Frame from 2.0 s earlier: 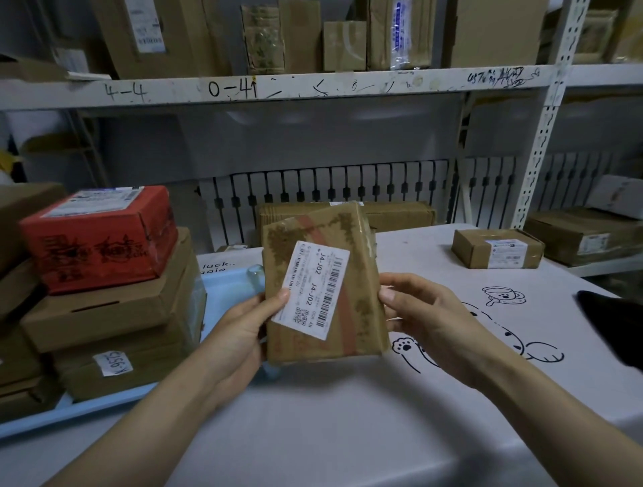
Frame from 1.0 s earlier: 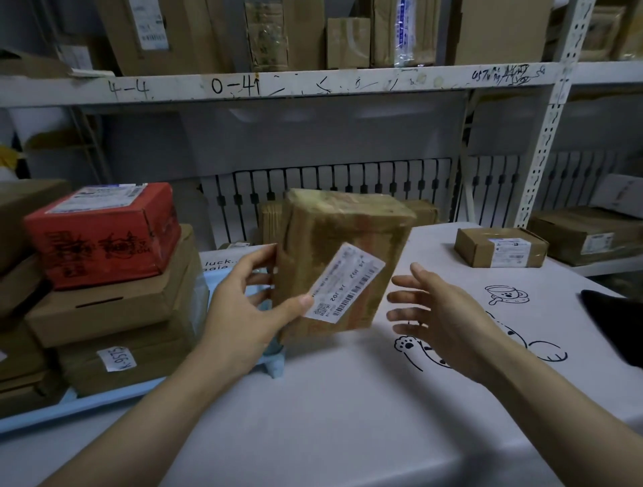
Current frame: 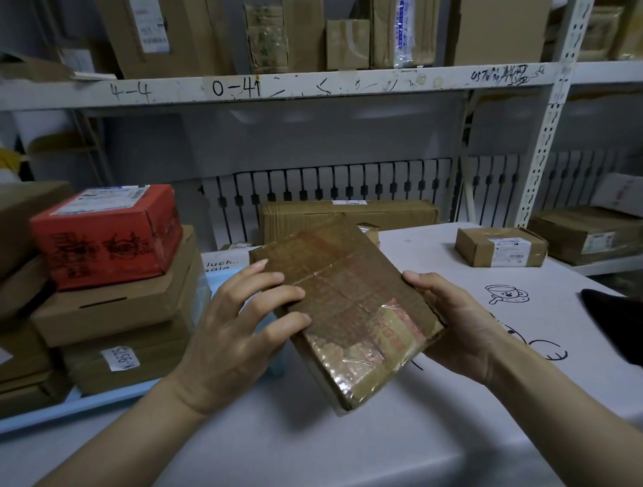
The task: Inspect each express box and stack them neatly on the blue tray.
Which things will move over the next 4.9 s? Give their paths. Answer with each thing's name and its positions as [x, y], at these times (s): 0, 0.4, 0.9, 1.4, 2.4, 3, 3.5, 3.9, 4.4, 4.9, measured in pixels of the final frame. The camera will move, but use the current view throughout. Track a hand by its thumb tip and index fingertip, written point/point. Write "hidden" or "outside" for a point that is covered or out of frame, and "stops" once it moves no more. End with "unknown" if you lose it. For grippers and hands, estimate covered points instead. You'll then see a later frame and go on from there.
flat taped cardboard box with red stripe: [350, 311] [340, 256] [331, 244] [221, 183] [9, 193] [20, 174] stops
cardboard box with red print and white label: hidden hidden hidden [287, 284] [287, 284] [287, 284] [306, 271] [308, 273] [336, 285] [344, 280]
left hand: [294, 312]/[301, 302] [314, 300]/[287, 239] [263, 234]/[260, 244] [41, 126]/[100, 159] outside [239, 271]/[234, 255] [309, 272]/[304, 281] [315, 254]/[305, 269] [326, 254]/[322, 273] [343, 273]/[338, 281]
right hand: [402, 280]/[377, 287] [422, 248]/[381, 258] [377, 242]/[349, 240] [213, 157]/[192, 186] outside/[14, 155] [311, 252]/[302, 254] [338, 264]/[328, 259] [335, 258]/[332, 263] [351, 249]/[359, 267] [381, 278]/[365, 268]

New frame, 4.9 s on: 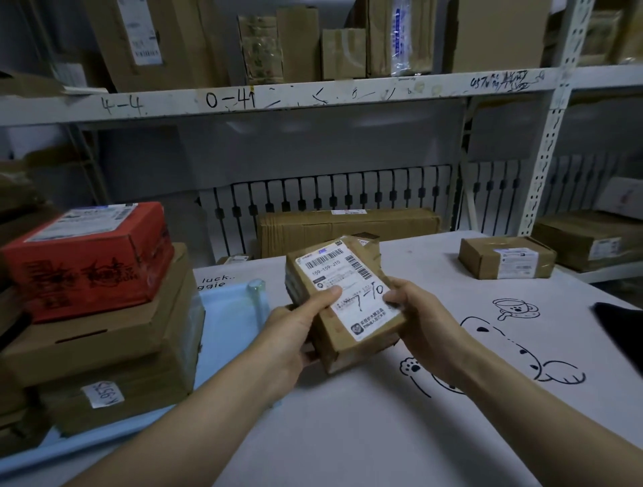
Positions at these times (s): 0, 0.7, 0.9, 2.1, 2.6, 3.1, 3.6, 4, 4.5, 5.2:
cardboard box with red print and white label: [344, 301] [345, 307] [339, 309] [350, 317] [347, 307] [342, 303] [340, 305] [334, 309] [342, 312] [335, 293]
left hand: [343, 295]/[338, 301] [332, 367]/[300, 269] [321, 372]/[297, 276] [333, 352]/[331, 255] [328, 359]/[323, 263] [323, 361]/[300, 269] [320, 367]/[301, 274] [324, 351]/[273, 241] [316, 361]/[298, 268] [308, 361]/[297, 291]
right hand: [384, 300]/[366, 287] [380, 361]/[359, 291] [370, 365]/[355, 290] [367, 356]/[371, 261] [356, 364]/[389, 242] [355, 362]/[359, 281] [354, 366]/[357, 284] [365, 359]/[373, 279] [363, 353]/[374, 257] [366, 336]/[363, 286]

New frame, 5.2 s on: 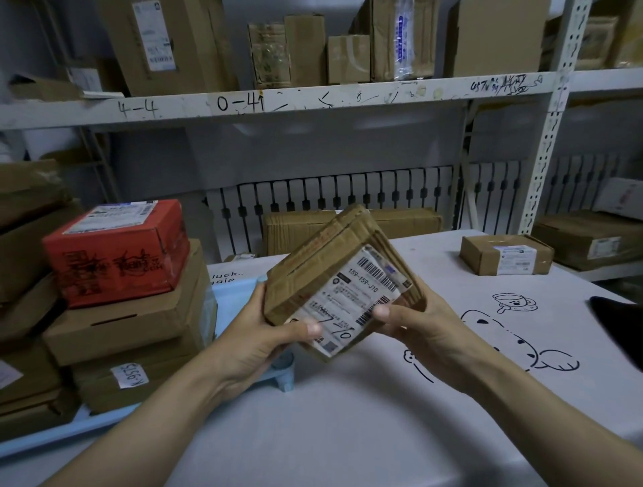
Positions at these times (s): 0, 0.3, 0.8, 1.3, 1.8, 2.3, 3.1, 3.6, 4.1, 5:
cardboard box with red print and white label: [344, 283] [352, 290] [337, 283] [345, 311] [349, 309] [349, 301] [321, 214] [196, 180] [184, 195] [91, 187]
left hand: [320, 344]/[308, 282] [324, 333]/[281, 259] [314, 331]/[305, 248] [289, 339]/[316, 299] [293, 328]/[318, 301] [319, 336]/[313, 256] [234, 195]/[224, 206] [53, 186]/[40, 180] [70, 197]/[53, 187] [313, 293]/[282, 251]
right hand: [374, 321]/[370, 278] [371, 325]/[382, 255] [383, 316]/[369, 286] [388, 307]/[362, 306] [398, 317]/[356, 300] [409, 262]/[362, 283] [321, 200]/[298, 209] [123, 129]/[135, 163] [82, 111]/[148, 164] [353, 255]/[346, 280]

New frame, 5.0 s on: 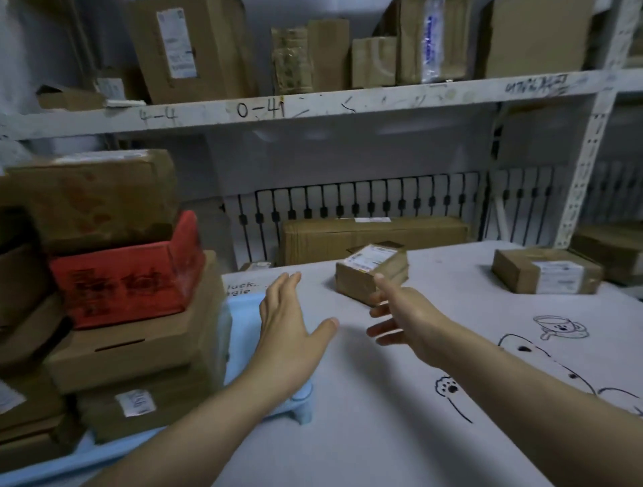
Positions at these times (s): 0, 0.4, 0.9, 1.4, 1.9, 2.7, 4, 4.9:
small cardboard box with yellow-cornered label: [372, 272] [371, 272] [370, 276] [391, 303] [384, 323] [378, 326] [398, 326] [389, 326]
left hand: [333, 315]/[299, 268] [389, 284]/[331, 260] [383, 287]/[336, 257] [429, 311]/[371, 290] [373, 337]/[370, 325] [374, 400]/[340, 313] [376, 365]/[384, 279] [388, 391]/[356, 312]
right hand: [377, 272]/[369, 298] [421, 284]/[410, 302] [416, 289]/[410, 304] [408, 299]/[405, 312] [429, 351]/[406, 327] [421, 394]/[398, 320] [426, 371]/[421, 295] [429, 372]/[424, 305]

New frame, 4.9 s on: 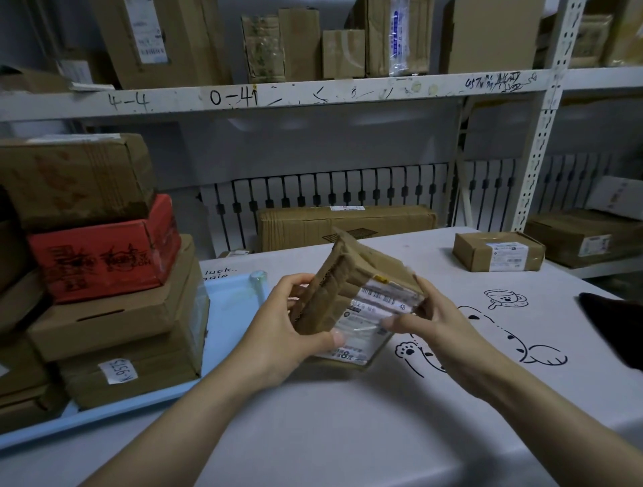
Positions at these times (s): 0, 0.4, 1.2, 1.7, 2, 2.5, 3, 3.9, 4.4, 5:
small cardboard box with yellow-cornered label: [357, 299] [359, 296] [353, 292] [341, 283] [337, 280] [344, 285] [344, 294] [345, 296] [312, 242] [95, 59]
left hand: [349, 346]/[323, 283] [344, 341]/[318, 272] [337, 330]/[335, 254] [323, 330]/[294, 266] [320, 330]/[290, 263] [340, 339]/[318, 257] [304, 331]/[308, 266] [304, 329]/[309, 268] [292, 227]/[272, 231] outside
right hand: [384, 330]/[384, 276] [381, 332]/[376, 270] [368, 322]/[373, 243] [378, 311]/[375, 284] [396, 270]/[373, 277] [376, 297]/[390, 263] [401, 269]/[377, 281] [407, 250]/[363, 260] [336, 259]/[337, 220] [120, 31]/[129, 68]

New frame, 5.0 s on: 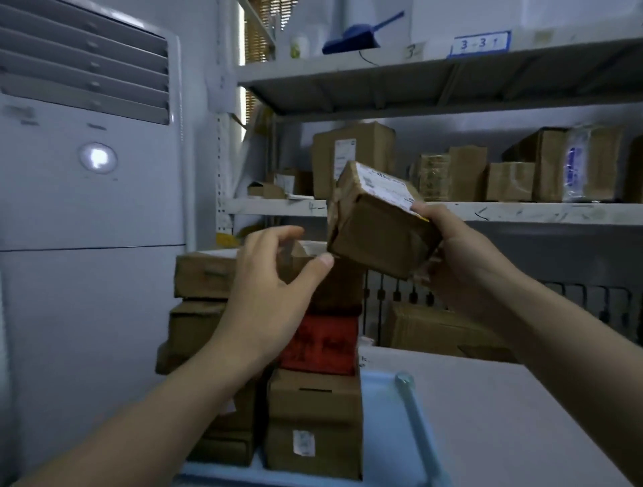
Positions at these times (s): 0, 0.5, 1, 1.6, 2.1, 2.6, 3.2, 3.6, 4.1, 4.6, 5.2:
small cardboard box with yellow-cornered label: [382, 219] [235, 209] [235, 228] hidden hidden hidden hidden hidden hidden hidden hidden
slim cardboard box with blue-white label: outside outside outside outside outside outside outside [594, 486] [577, 482] [570, 480] [556, 463]
left hand: [327, 251]/[306, 219] [213, 204]/[207, 179] [226, 214]/[200, 179] [549, 433]/[550, 411] [621, 486]/[614, 478] [627, 485]/[612, 483] [602, 463]/[587, 447] [554, 453]/[554, 468] [538, 470]/[491, 421] [527, 467]/[488, 401] [511, 483]/[506, 415]
right hand: [407, 206]/[398, 223] [261, 171]/[267, 198] [286, 199]/[279, 219] [568, 398]/[571, 388] outside outside outside/[632, 435] outside/[584, 457] [616, 478]/[610, 455] outside/[573, 471] outside/[567, 445]

